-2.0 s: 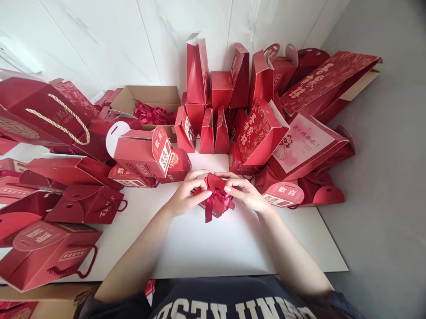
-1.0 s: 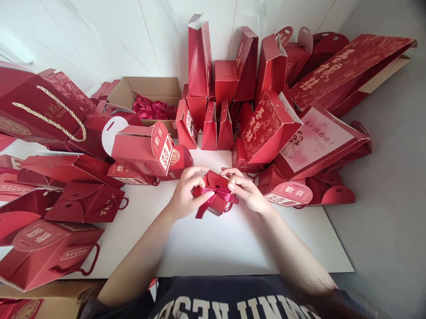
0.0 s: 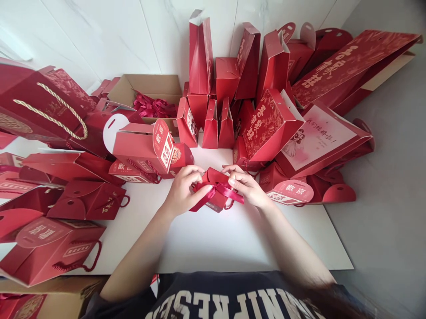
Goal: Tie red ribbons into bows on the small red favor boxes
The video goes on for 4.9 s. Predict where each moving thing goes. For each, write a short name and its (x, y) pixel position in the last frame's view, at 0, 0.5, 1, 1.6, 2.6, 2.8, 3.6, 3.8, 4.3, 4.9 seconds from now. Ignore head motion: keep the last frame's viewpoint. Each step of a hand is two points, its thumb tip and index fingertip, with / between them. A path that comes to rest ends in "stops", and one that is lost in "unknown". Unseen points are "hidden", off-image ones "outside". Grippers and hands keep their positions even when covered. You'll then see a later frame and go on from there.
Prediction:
left hand: (210, 186)/(200, 190) (206, 180)/(197, 192) (205, 183)/(197, 191) (206, 179)/(199, 190) (192, 196)/(188, 196) (194, 197)/(192, 206) (197, 196)/(195, 210) (197, 196)/(196, 208) (198, 199)/(196, 208) (215, 183)/(214, 183)
right hand: (230, 180)/(233, 191) (231, 180)/(234, 190) (231, 182)/(234, 191) (230, 177)/(233, 192) (222, 177)/(227, 188) (223, 178)/(227, 188) (225, 176)/(232, 188) (224, 175)/(232, 187) (223, 171)/(228, 185) (218, 171)/(228, 181)

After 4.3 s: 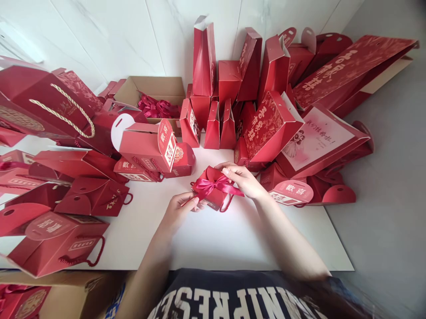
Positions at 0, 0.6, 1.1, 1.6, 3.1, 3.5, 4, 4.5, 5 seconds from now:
left hand: (200, 197)/(198, 206) (216, 182)/(215, 182) (209, 183)/(206, 181) (205, 179)/(197, 188) (206, 176)/(200, 185) (203, 175)/(196, 185) (201, 172)/(196, 183) (195, 172)/(199, 181) (195, 173)/(195, 183)
right hand: (225, 170)/(229, 184) (219, 170)/(229, 180) (226, 173)/(225, 183) (224, 178)/(229, 189) (234, 172)/(231, 173) (234, 190)/(236, 192) (245, 199)/(236, 200) (235, 170)/(225, 177) (221, 179)/(222, 192)

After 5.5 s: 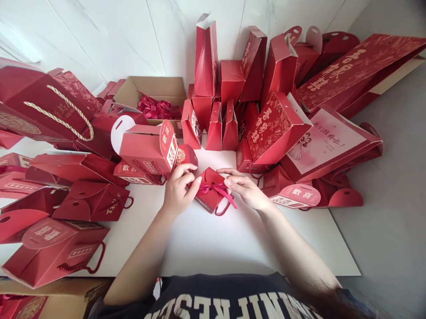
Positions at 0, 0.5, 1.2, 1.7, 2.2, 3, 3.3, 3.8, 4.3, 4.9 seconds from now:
left hand: (198, 179)/(191, 189) (202, 180)/(195, 191) (200, 177)/(193, 189) (200, 174)/(203, 181) (203, 178)/(201, 190) (204, 178)/(205, 188) (205, 178)/(210, 185) (208, 182)/(203, 193) (206, 180)/(201, 193) (206, 182)/(199, 192)
right hand: (226, 180)/(229, 195) (238, 179)/(238, 195) (232, 194)/(226, 193) (236, 195)/(223, 193) (230, 195)/(228, 197) (233, 188)/(242, 196) (233, 188)/(243, 199) (248, 176)/(242, 177) (232, 184)/(236, 195) (233, 185)/(237, 193)

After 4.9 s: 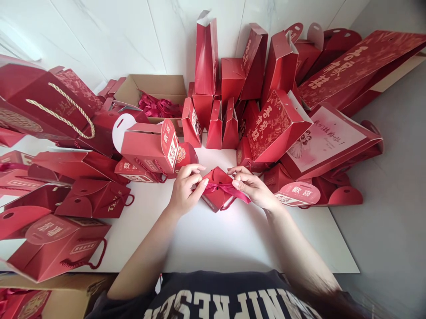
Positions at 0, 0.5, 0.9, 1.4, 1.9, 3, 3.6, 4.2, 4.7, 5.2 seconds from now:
small red favor box with ribbon bow: (218, 189) (219, 191) (218, 190) (216, 191) (214, 192) (218, 190) (216, 191) (214, 193) (215, 176) (220, 135)
left hand: (206, 180)/(199, 189) (222, 185)/(215, 175) (209, 188)/(202, 172) (203, 204)/(201, 212) (228, 222)/(225, 234) (211, 186)/(205, 186) (210, 184)/(209, 187) (209, 196)/(199, 170) (205, 188)/(201, 151) (209, 153)/(196, 95)
right hand: (233, 182)/(236, 190) (232, 171)/(230, 186) (236, 165)/(230, 169) (221, 221)/(220, 226) (228, 220)/(220, 224) (241, 205)/(243, 199) (236, 175)/(238, 186) (249, 198)/(244, 193) (225, 198)/(239, 150) (232, 160)/(259, 90)

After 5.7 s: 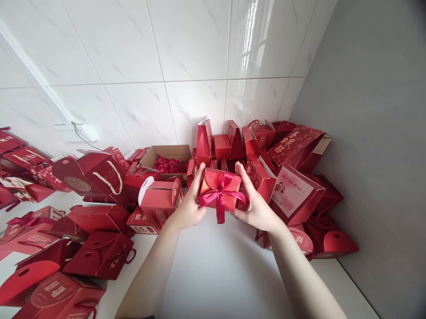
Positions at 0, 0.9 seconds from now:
left hand: (208, 203)/(202, 165) (203, 179)/(213, 177)
right hand: (231, 208)/(242, 164) (230, 184)/(227, 173)

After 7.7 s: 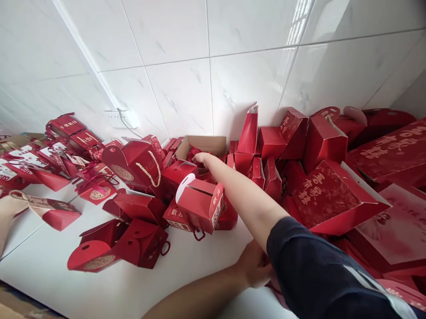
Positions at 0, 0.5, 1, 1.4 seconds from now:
red favor box with rounded flaps and cord handle: (277, 285) (295, 273) (296, 269) (294, 269)
left hand: (290, 268)/(289, 252) (283, 259)/(283, 244) (281, 250)/(283, 245) (277, 244)/(279, 244)

